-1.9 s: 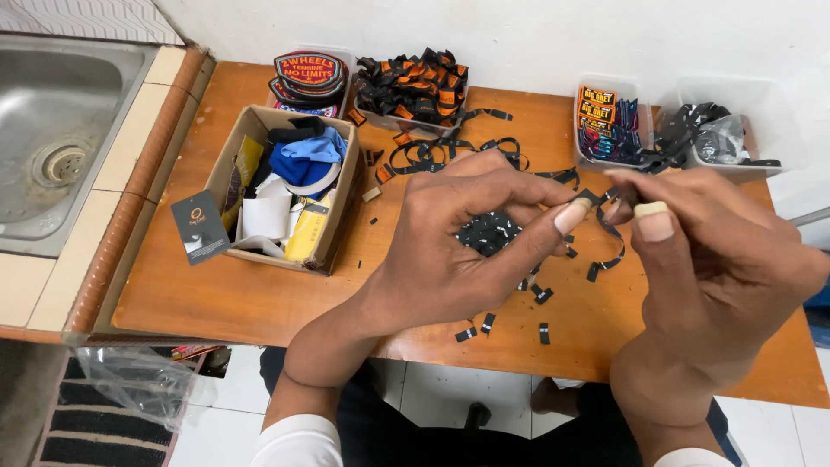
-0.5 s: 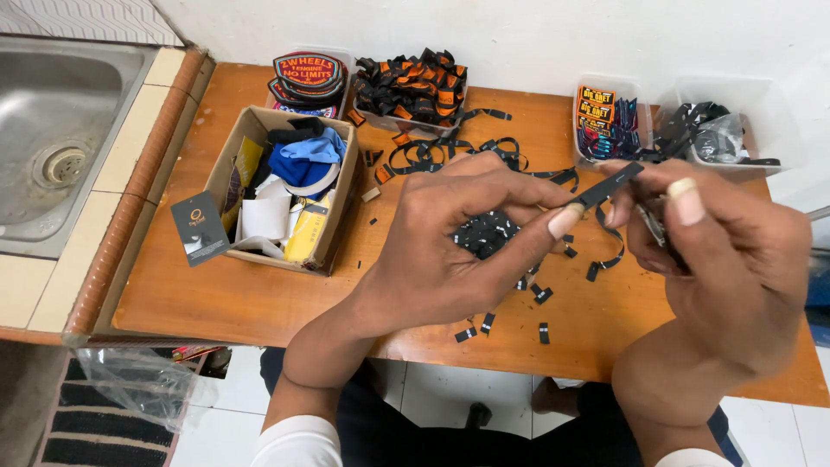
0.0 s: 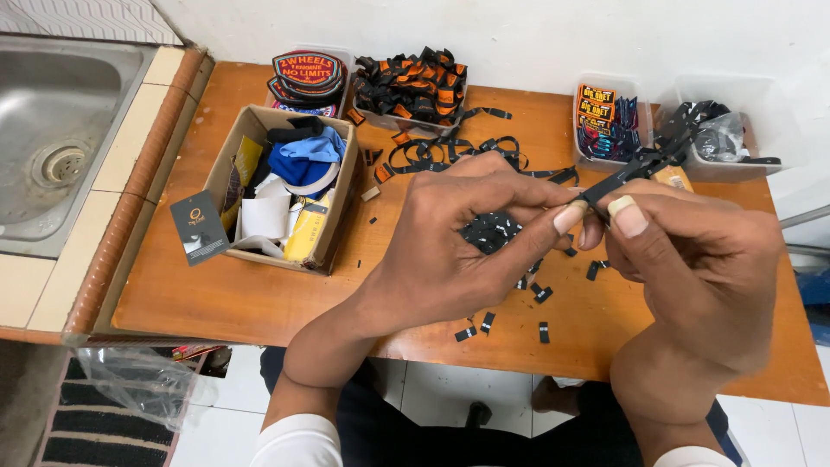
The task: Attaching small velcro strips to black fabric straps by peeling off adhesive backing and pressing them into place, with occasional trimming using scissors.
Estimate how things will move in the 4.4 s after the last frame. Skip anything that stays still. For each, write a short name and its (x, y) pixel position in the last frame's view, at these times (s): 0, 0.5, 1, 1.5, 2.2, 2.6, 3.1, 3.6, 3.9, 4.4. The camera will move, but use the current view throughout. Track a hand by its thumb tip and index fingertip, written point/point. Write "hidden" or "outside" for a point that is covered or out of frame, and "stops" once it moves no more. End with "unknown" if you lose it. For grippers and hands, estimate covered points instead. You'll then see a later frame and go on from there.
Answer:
black thread snips: (604, 217) (593, 208) (587, 213) (628, 211) (664, 216) (731, 204) (717, 208) (765, 196) (762, 196) (665, 251)
black fabric label strip: (598, 192) (596, 193) (592, 199) (577, 197) (587, 222) (606, 223) (602, 223) (628, 209) (588, 256) (576, 272)
left hand: (575, 213)/(583, 207) (576, 216)/(578, 212) (572, 224)/(578, 213) (574, 217)/(580, 189) (587, 250)/(600, 172) (586, 248)/(585, 229) (588, 268)/(591, 220) (585, 264)/(586, 227) (571, 243)/(579, 235) (570, 259)/(558, 277)
right hand: (625, 204)/(615, 253) (615, 197)/(622, 265) (608, 203)/(596, 242) (651, 198)/(615, 177) (616, 204)/(645, 238) (681, 175)/(680, 209) (663, 187)/(667, 203) (713, 174)/(713, 186) (720, 193)/(703, 154) (602, 261)/(614, 175)

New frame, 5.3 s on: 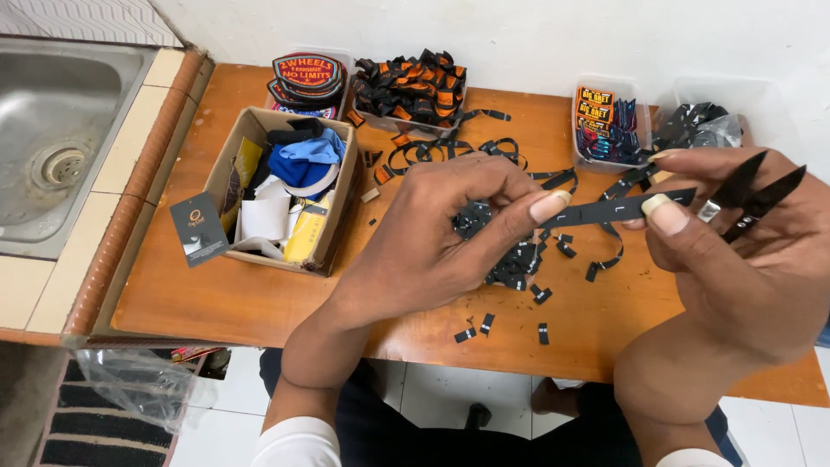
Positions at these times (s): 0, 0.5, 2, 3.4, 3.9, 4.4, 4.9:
black thread snips: (739, 208) (726, 226) hidden (602, 223) (601, 223) (598, 220) (594, 223)
black fabric label strip: (610, 210) (609, 238) (601, 193) (603, 202) (602, 202) (599, 202) (582, 218)
left hand: (556, 206)/(536, 226) (579, 260)/(577, 253) (573, 222)/(580, 206) (580, 229)/(587, 229) (577, 228)/(585, 228) (577, 226)/(580, 231) (577, 233)/(579, 226)
right hand: (665, 202)/(675, 158) (669, 212)/(663, 161) (650, 222)/(623, 224) (627, 210)/(613, 247) (626, 215)/(645, 273) (622, 215)/(613, 250) (618, 217)/(601, 215)

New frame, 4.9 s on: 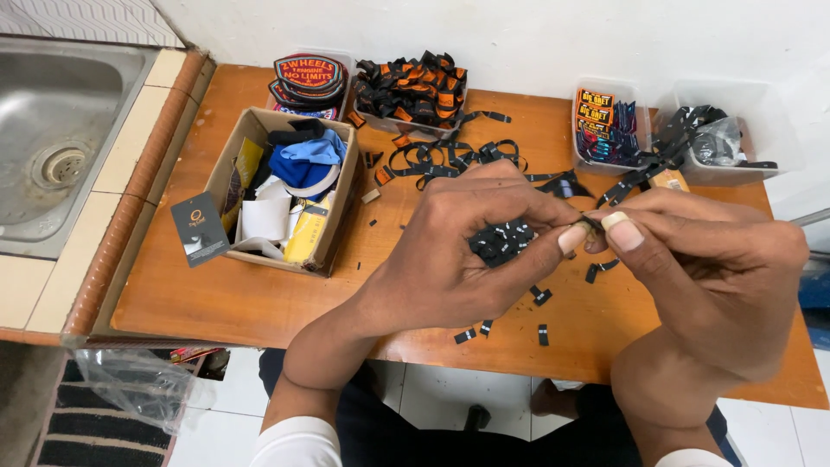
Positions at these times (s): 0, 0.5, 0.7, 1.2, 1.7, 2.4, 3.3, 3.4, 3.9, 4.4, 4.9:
black thread snips: (595, 226) (663, 217) (665, 214) (683, 225) (661, 213) hidden (659, 220) (667, 219) (691, 212) (617, 227) (608, 221)
black fabric label strip: (584, 221) (588, 213) (588, 211) (592, 222) (595, 212) (592, 206) (590, 225) (594, 225) (609, 202) stops
left hand: (579, 236)/(581, 229) (580, 232)/(588, 213) (583, 236)/(577, 215) (589, 244)/(594, 211) (581, 229)/(576, 224) (580, 228)/(577, 222) (587, 246)/(590, 221) (591, 248)/(591, 222) (580, 235)/(582, 224) (578, 228)/(582, 210) (582, 226)/(585, 219)
right hand: (619, 220)/(602, 217) (630, 214)/(624, 189) (621, 206)/(623, 194) (625, 204)/(622, 212) (678, 207)/(640, 156) (635, 204)/(620, 185) (620, 208)/(635, 219) (626, 203)/(639, 225) (718, 200)/(661, 153) (643, 222)/(615, 228) (636, 212)/(608, 246)

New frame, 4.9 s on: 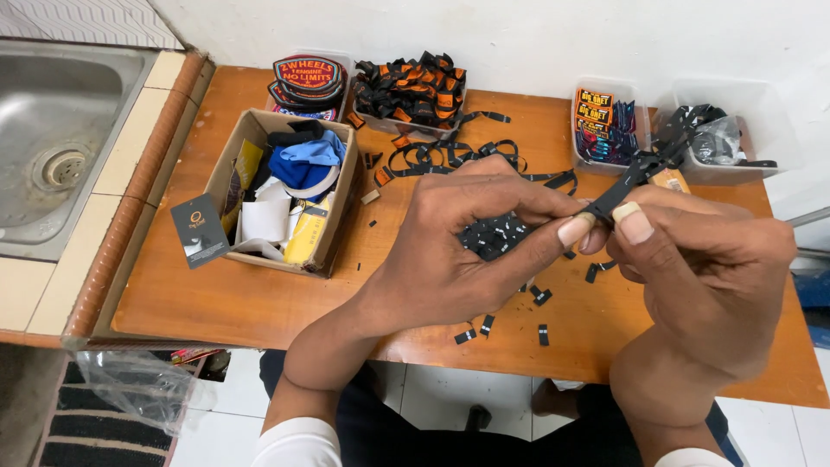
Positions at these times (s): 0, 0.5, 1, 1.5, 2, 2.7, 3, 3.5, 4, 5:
black thread snips: (606, 221) (600, 217) (600, 217) (597, 216) (597, 216) (593, 214) (592, 211) (642, 219) (656, 214) (600, 201)
black fabric label strip: (607, 201) (604, 201) (603, 200) (602, 199) (601, 200) (588, 200) (582, 209) (579, 202) (587, 207) (583, 197)
left hand: (580, 225)/(582, 218) (576, 223)/(585, 218) (575, 222)/(580, 217) (575, 223)/(578, 220) (573, 222)/(576, 215) (576, 221)/(577, 219) (573, 225)/(577, 219) (577, 226)/(581, 210) (580, 223)/(583, 212) (574, 216)/(574, 203)
right hand: (634, 211)/(606, 246) (625, 207)/(597, 241) (625, 205)/(606, 250) (620, 199)/(634, 278) (625, 201)/(638, 279) (614, 202)/(611, 262) (615, 198)/(597, 243) (597, 201)/(611, 219) (606, 185)/(610, 208) (621, 199)/(613, 179)

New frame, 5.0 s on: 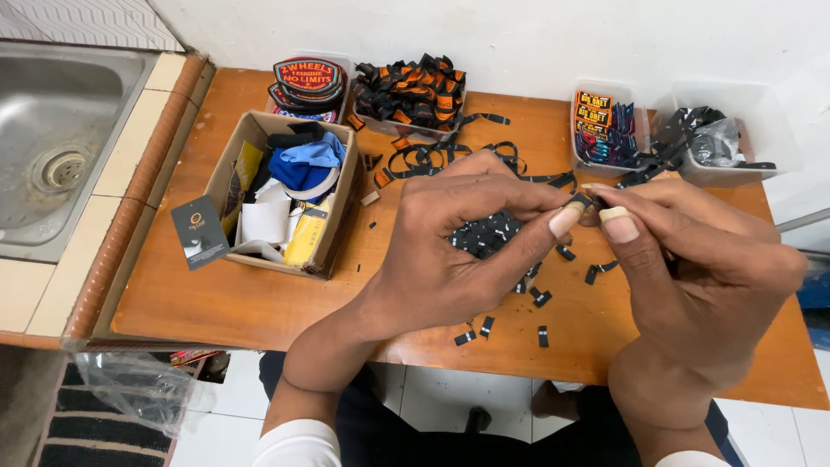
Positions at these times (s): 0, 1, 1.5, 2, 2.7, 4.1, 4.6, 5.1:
black thread snips: (598, 202) (596, 205) (595, 207) (614, 210) (639, 213) (618, 232) (611, 224) (608, 218)
black fabric label strip: (581, 198) (579, 197) (587, 213) (591, 217) (576, 214) (596, 191) (606, 198) (609, 198)
left hand: (572, 217)/(572, 205) (568, 214)/(571, 201) (576, 228)/(576, 222) (577, 230)/(582, 225) (582, 231)/(584, 202) (574, 216)/(577, 200) (579, 217)/(582, 207) (582, 216)/(583, 207)
right hand: (619, 201)/(611, 181) (625, 197)/(609, 195) (617, 207)/(603, 181) (619, 207)/(598, 205) (601, 208)/(614, 224) (644, 207)/(608, 204) (634, 203)/(598, 233) (637, 197)/(600, 226)

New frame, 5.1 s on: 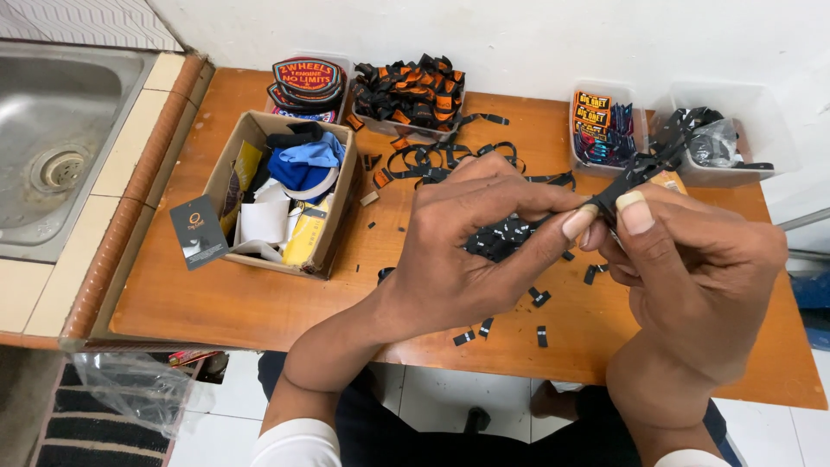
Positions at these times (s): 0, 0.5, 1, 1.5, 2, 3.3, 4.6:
black thread snips: (607, 218) (604, 218) (606, 214) (662, 220) (672, 214) (605, 209) (670, 201)
black fabric label strip: (607, 198) (604, 202) (588, 202) (590, 208) (595, 214) (587, 204) (555, 201)
left hand: (581, 216)/(581, 208) (580, 220)/(584, 211) (582, 219)/(586, 210) (583, 229)/(583, 210) (587, 232)/(584, 218) (579, 221)/(582, 205) (531, 207)/(540, 100)
right hand: (635, 198)/(598, 226) (626, 199)/(601, 240) (627, 194)/(598, 230) (612, 203)/(615, 197) (623, 191)/(626, 211) (620, 209)/(606, 190) (625, 197)/(642, 153)

